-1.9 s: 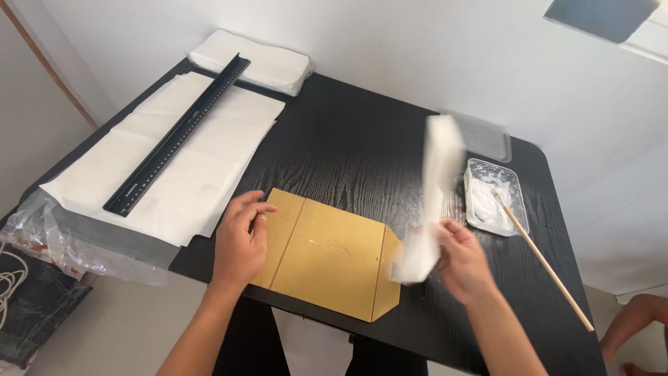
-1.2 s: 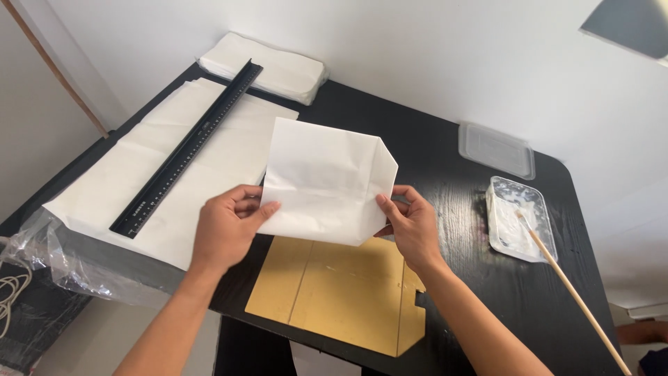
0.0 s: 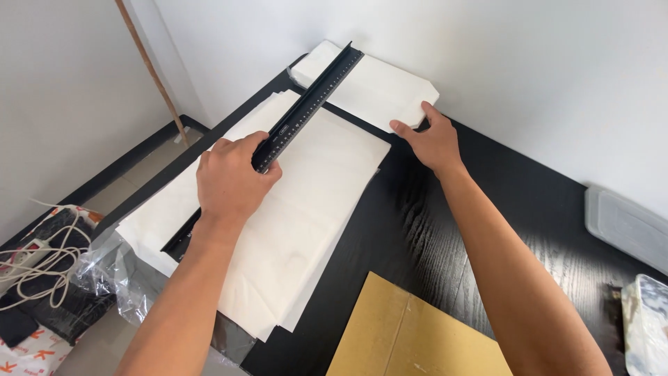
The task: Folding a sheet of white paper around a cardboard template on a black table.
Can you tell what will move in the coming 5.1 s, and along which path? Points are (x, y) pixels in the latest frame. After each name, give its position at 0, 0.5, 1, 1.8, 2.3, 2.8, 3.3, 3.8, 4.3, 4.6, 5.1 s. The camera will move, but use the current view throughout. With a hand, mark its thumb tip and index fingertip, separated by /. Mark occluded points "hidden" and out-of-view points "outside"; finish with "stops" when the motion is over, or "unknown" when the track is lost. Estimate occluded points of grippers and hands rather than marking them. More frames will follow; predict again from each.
black ruler: (276, 143) (262, 139) (233, 153) (263, 163) (256, 165) (253, 164) (265, 177) stops
brown cardboard template: (423, 336) (423, 336) (423, 336) (423, 336) (423, 336) (423, 336) outside outside outside (542, 313) (468, 330)
creased white paper sheet: hidden hidden hidden (301, 247) (306, 275) (346, 344) (389, 353) (420, 332) outside outside outside
left hand: (270, 163)/(262, 139) (258, 156)/(257, 141) (237, 167)/(234, 153) (226, 204)/(230, 183) (216, 207)/(219, 188) (215, 208)/(218, 193) (362, 308)/(362, 293) (401, 323)/(408, 291) (403, 354)/(461, 365) outside outside/(399, 350)
right hand: (396, 122)/(428, 106) (384, 135)/(431, 102) (386, 195)/(424, 142) (315, 325)/(292, 318) (304, 373)/(296, 332) outside outside outside outside outside outside

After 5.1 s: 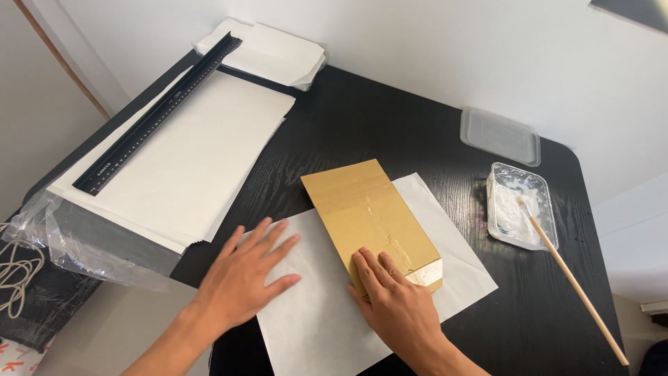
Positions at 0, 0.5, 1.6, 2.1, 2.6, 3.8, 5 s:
brown cardboard template: (371, 228) (359, 228) (369, 230) (414, 284) (450, 327) (411, 311) (411, 311)
creased white paper sheet: (360, 282) (352, 282) (359, 279) (330, 258) (317, 240) (296, 234) (291, 235)
left hand: (297, 277)/(298, 236) (265, 263)/(273, 224) (321, 276)/(313, 231) (309, 264)/(295, 223) (301, 251)/(275, 214) (214, 215)/(217, 176) (185, 229)/(192, 195)
right hand: (350, 285)/(357, 258) (346, 290)/(351, 251) (396, 294)/(384, 265) (445, 354)/(431, 333) outside/(446, 374) (389, 238)/(378, 222) (372, 225)/(363, 205)

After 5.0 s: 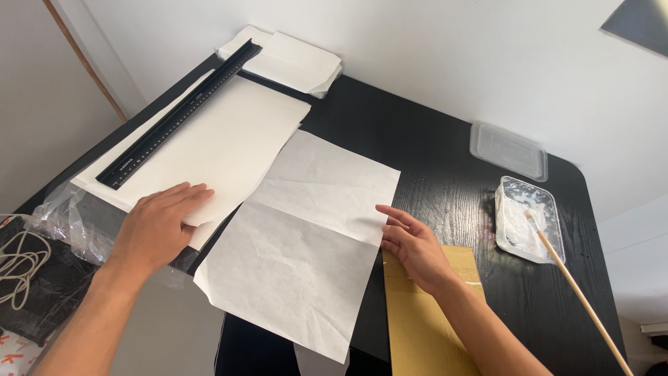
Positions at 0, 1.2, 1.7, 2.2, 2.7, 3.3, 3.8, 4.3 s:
creased white paper sheet: (305, 235) (291, 275) (358, 260) (359, 259) (334, 265) (312, 245) (259, 240) (225, 252)
stack of white paper sheets: (201, 155) (202, 139) (201, 149) (203, 150) (203, 148) (202, 141) stops
left hand: (201, 225)/(209, 191) (169, 160)/(177, 150) (214, 245)/(216, 199) (190, 215)/(208, 194) (173, 156)/(183, 153) (166, 134)/(173, 131) (180, 146)/(192, 141) (187, 168)/(204, 158)
right hand: (384, 228)/(375, 209) (349, 239)/(334, 227) (402, 227)/(391, 211) (402, 225)/(392, 209) (378, 225)/(366, 208) (360, 215)/(349, 195) (325, 224)/(325, 195) (292, 259)/(292, 224)

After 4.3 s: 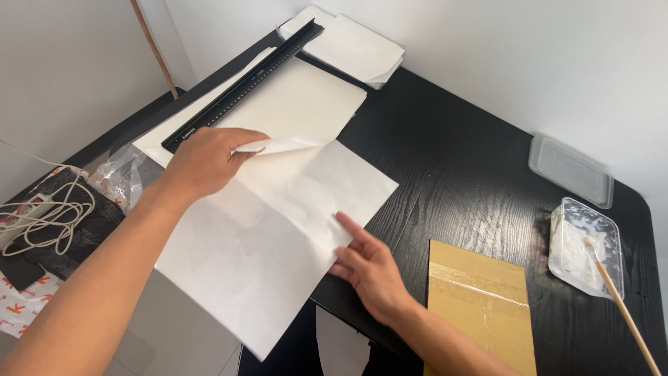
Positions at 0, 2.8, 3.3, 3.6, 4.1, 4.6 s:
smooth white paper sheet: hidden (281, 147) (279, 146) (277, 145) (281, 145) (314, 204)
stack of white paper sheets: (264, 117) (270, 136) stops
left hand: (249, 147)/(265, 138) (147, 118)/(132, 96) (213, 133)/(209, 124) (198, 122)/(194, 114) (190, 120)/(191, 124) (186, 120)/(187, 118)
right hand: (339, 252)/(340, 216) (315, 242)/(296, 222) (295, 214)/(282, 214) (292, 213)/(284, 207) (300, 207)/(296, 208) (378, 272)/(380, 276)

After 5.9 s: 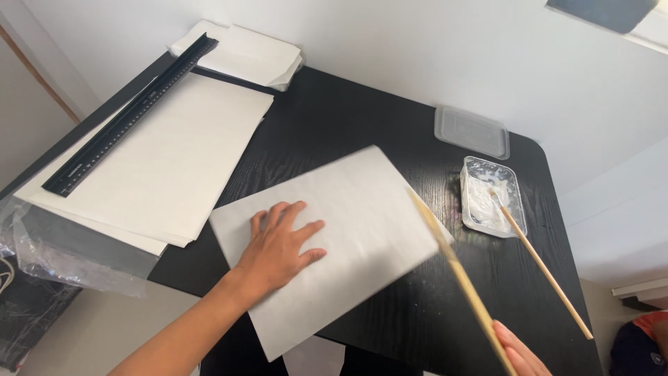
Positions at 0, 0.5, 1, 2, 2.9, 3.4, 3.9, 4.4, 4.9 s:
brown cardboard template: (461, 280) (356, 223) stops
smooth white paper sheet: (326, 242) (338, 265) (340, 256) (336, 245) stops
left hand: (324, 249)/(321, 226) (296, 243)/(295, 223) (297, 231)/(297, 212) (314, 214)/(299, 191) (300, 211)/(298, 195) unknown
right hand: outside/(489, 341) (386, 278)/(348, 248) (394, 198)/(409, 183) (372, 216)/(373, 191) (375, 213)/(373, 188) stops

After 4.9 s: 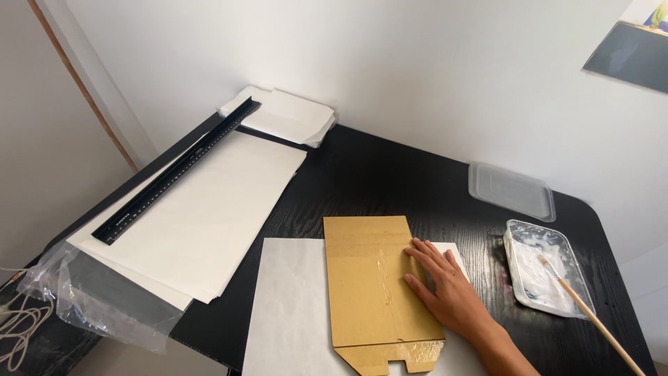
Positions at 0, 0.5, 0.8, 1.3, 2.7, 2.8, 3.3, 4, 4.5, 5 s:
brown cardboard template: (378, 292) (378, 292) (378, 292) (378, 292) (378, 281) (378, 281) (376, 277) (377, 277) (373, 274) (369, 273)
left hand: (246, 312)/(247, 320) (297, 335)/(297, 342) outside outside (325, 285)/(326, 260) (324, 287)/(327, 267) (321, 289)/(329, 270) (322, 285)/(329, 269) (321, 285)/(325, 261) (317, 281)/(321, 257)
right hand: (406, 276)/(404, 248) (406, 276)/(404, 250) (406, 278)/(404, 253) (407, 280)/(407, 253) (412, 297)/(421, 274) (413, 296)/(421, 274) (413, 292)/(421, 271) (415, 290)/(421, 270) (416, 293)/(418, 263) (414, 293)/(416, 267)

